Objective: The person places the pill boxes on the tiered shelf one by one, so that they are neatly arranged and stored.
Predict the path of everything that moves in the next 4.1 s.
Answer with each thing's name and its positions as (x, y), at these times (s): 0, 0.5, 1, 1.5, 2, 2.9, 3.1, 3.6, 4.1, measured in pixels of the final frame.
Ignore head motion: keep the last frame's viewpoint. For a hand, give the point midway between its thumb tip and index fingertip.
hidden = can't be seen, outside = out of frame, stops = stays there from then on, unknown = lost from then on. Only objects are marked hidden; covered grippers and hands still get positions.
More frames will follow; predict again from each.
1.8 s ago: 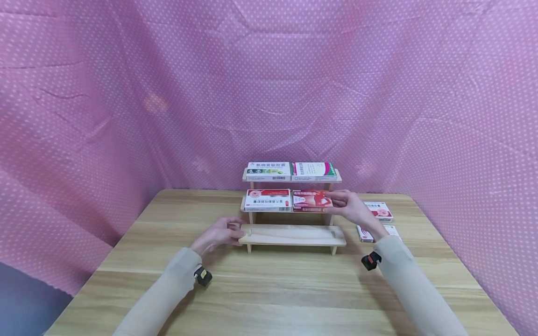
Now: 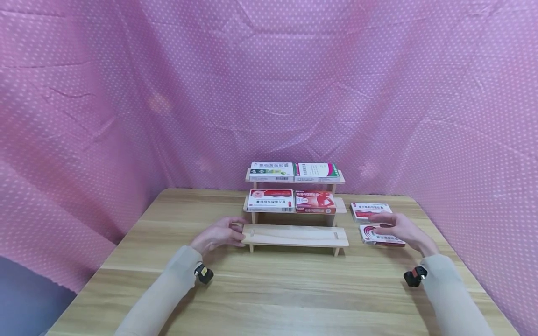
white pill box with maroon swirl: (382, 234) (382, 234) (382, 235) (376, 236) (373, 233) (349, 234) (344, 234) (332, 232) (322, 230)
right hand: (368, 225) (376, 230) (381, 239) (379, 241) (381, 238) (360, 238) (354, 237) (343, 235) (331, 236)

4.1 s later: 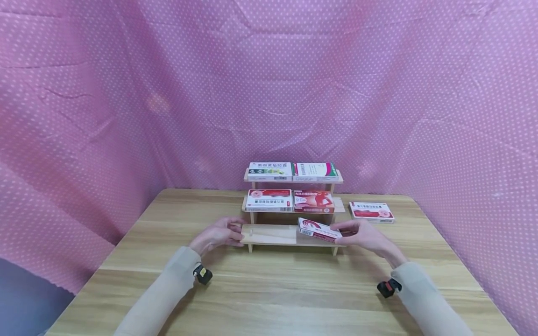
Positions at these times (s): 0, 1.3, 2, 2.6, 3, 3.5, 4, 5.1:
white pill box with maroon swirl: (320, 230) (281, 232) (269, 232) stops
right hand: (329, 235) (290, 233) (277, 233) (276, 234) (275, 233) (283, 231) (296, 229) (346, 214)

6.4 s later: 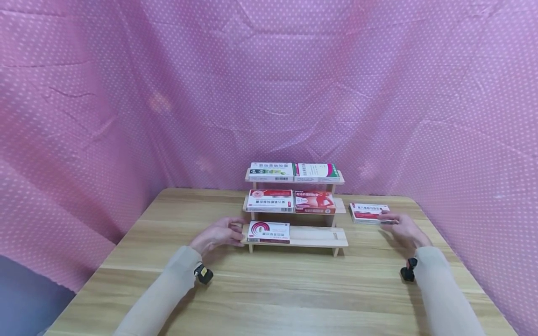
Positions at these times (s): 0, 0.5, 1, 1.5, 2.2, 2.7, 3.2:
white pill box with red band: (372, 213) (371, 218) (369, 222) (369, 222) (361, 237) (334, 236) (320, 235)
right hand: (374, 222) (376, 227) (374, 232) (377, 231) (374, 240) (345, 238) (330, 236)

